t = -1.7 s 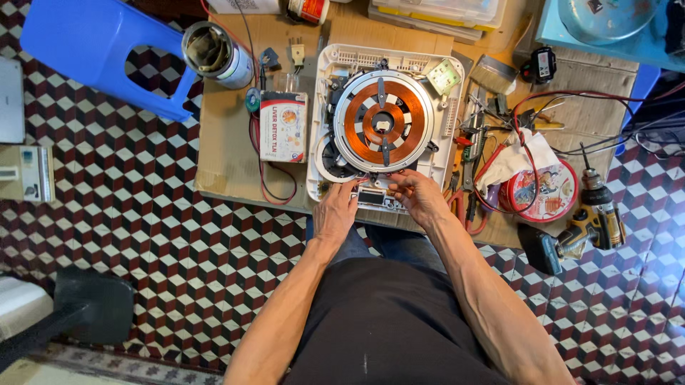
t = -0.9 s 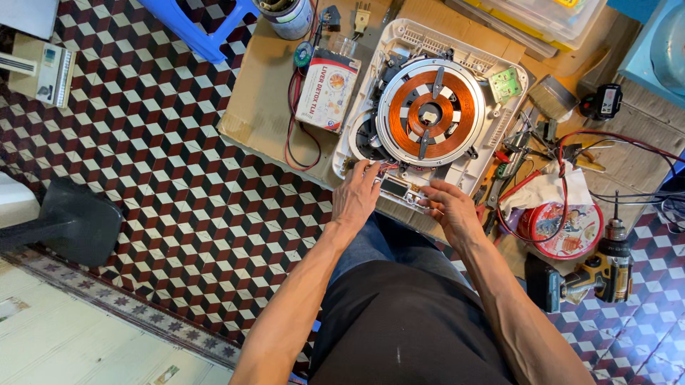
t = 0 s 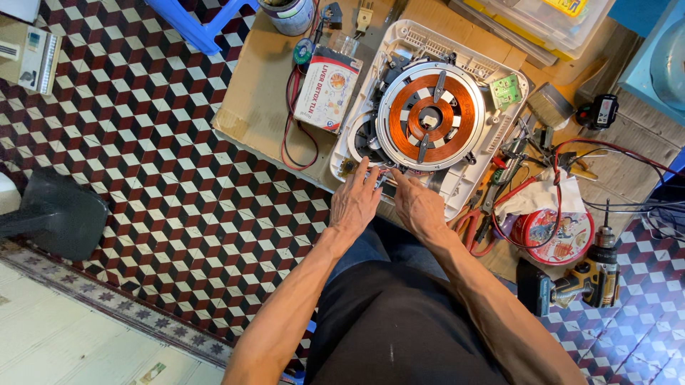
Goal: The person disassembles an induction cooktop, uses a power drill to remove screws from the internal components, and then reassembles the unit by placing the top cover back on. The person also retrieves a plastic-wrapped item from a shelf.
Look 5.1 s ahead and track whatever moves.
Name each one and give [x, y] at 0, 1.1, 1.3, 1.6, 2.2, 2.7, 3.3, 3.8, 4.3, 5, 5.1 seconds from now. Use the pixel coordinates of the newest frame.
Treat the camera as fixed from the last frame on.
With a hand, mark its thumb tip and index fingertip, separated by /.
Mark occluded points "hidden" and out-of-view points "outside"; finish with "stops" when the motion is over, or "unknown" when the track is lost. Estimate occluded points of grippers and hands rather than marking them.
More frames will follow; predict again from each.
left hand: [380, 190]/[374, 167] [375, 177]/[373, 167] [375, 170]/[372, 166] [376, 167]/[372, 164] [377, 168]/[373, 164] [381, 172]/[375, 165] [382, 171]/[374, 165] [382, 167]/[376, 161] [348, 170]/[345, 163] [365, 170]/[362, 160] [365, 168]/[362, 159]

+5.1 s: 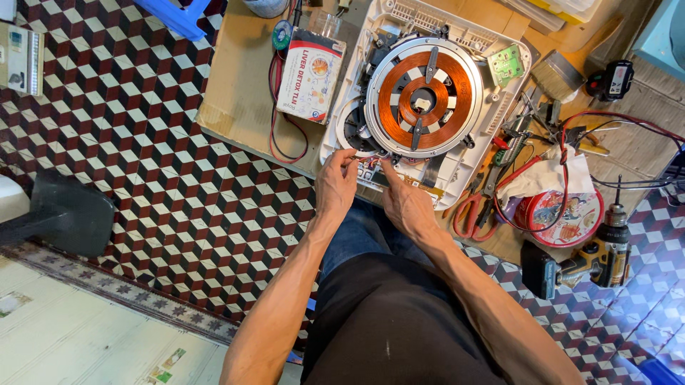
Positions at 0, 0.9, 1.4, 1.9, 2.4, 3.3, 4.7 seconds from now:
left hand: [356, 161]/[352, 150] [361, 164]/[359, 158] [342, 165]/[339, 158] [360, 130]/[352, 116] [350, 102]/[352, 78] [359, 95]/[360, 86] [361, 89]/[358, 87]
right hand: [388, 192]/[386, 159] [391, 197]/[391, 167] [398, 207]/[395, 188] [431, 177]/[425, 170] [468, 158]/[481, 143] [472, 151]/[475, 142] [478, 151]/[478, 141]

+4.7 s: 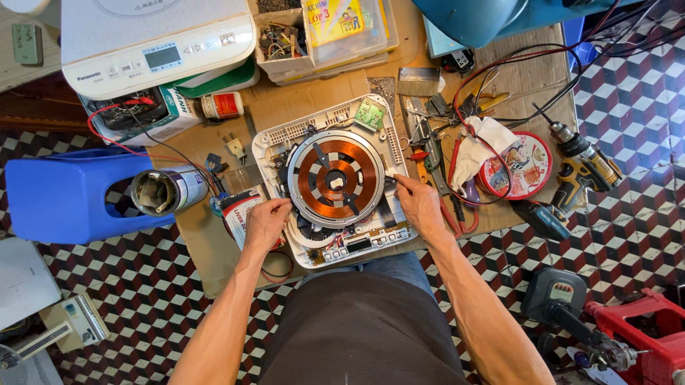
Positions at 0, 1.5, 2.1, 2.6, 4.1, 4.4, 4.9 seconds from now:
left hand: [288, 205]/[288, 202] [290, 202]/[288, 199] [277, 180]/[276, 173] [286, 160]/[290, 156] [289, 158]/[288, 154] [287, 159]/[286, 156] [282, 162]/[281, 154]
right hand: [400, 185]/[396, 175] [396, 185]/[395, 175] [399, 185]/[401, 177] [382, 197]/[385, 190] [374, 195]/[381, 193] [374, 193]/[379, 193] [404, 197]/[409, 185]

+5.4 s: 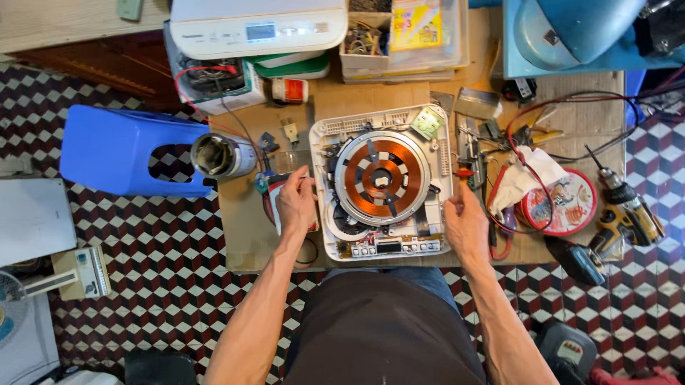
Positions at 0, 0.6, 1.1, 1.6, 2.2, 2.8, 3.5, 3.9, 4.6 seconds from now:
yellow and black cordless drill: [624, 216] [624, 216] [624, 216] [614, 216] outside [629, 293] [619, 292] [623, 295] [595, 286]
left hand: [309, 178]/[306, 169] [353, 197]/[351, 203] [420, 237]/[413, 233] [426, 246]/[419, 240] [445, 214]/[445, 202] [434, 202]/[435, 202] [435, 197]/[434, 192] [440, 204]/[439, 199] [426, 220]/[433, 217]
right hand: [448, 201]/[459, 182] [492, 264]/[483, 271] [593, 264]/[585, 256] [585, 226]/[589, 229] [659, 301]/[684, 299] [598, 298]/[594, 281] [587, 298]/[583, 282] [587, 299]/[582, 282] [564, 295]/[554, 279]

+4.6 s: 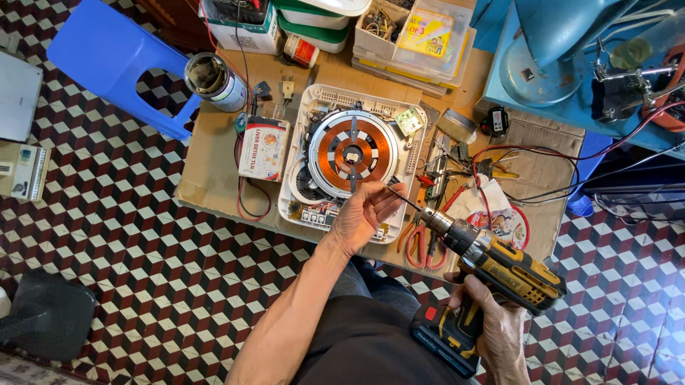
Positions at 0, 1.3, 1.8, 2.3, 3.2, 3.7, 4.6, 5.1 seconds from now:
yellow and black cordless drill: [498, 278] [330, 176] [313, 136] [340, 149] [349, 160] [337, 157] [325, 143] [330, 162]
left hand: [377, 183]/[384, 184] [307, 127]/[320, 127] [313, 120]/[323, 117] [320, 113]/[323, 108] [331, 120]/[327, 118] [308, 107]/[315, 105] [296, 99]/[305, 97] [311, 104]/[320, 109]
right hand: [470, 280]/[468, 267] [328, 212]/[323, 190] [300, 165]/[308, 164] [322, 169]/[332, 175] [327, 177]/[345, 174] [314, 176]/[323, 181] [305, 163]/[315, 160] [321, 171]/[322, 170]

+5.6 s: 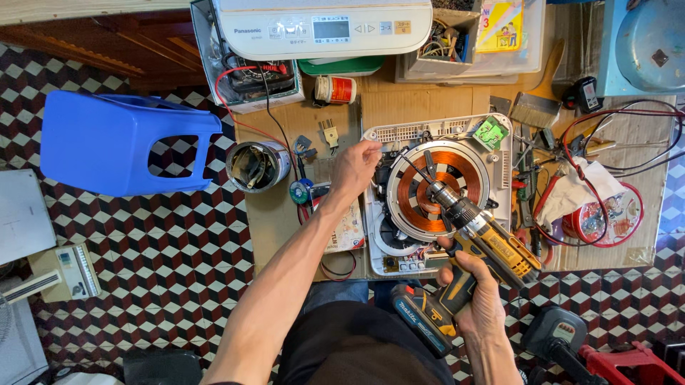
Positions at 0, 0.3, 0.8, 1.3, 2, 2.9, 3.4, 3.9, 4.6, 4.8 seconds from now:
yellow and black cordless drill: [485, 247] [493, 246] [481, 239] [469, 221] [459, 209] [442, 175] [441, 180] stops
left hand: [380, 153]/[380, 144] [392, 147]/[392, 149] [396, 147]/[393, 148] [397, 146]/[394, 149] [397, 145]/[394, 148] [397, 145]/[396, 149] [397, 144]/[399, 140] stops
right hand: [462, 257]/[465, 236] [463, 254]/[466, 234] [444, 246]/[454, 227] [430, 230]/[440, 213] [419, 219]/[429, 206] [412, 195]/[426, 181] [411, 202]/[419, 185] stops

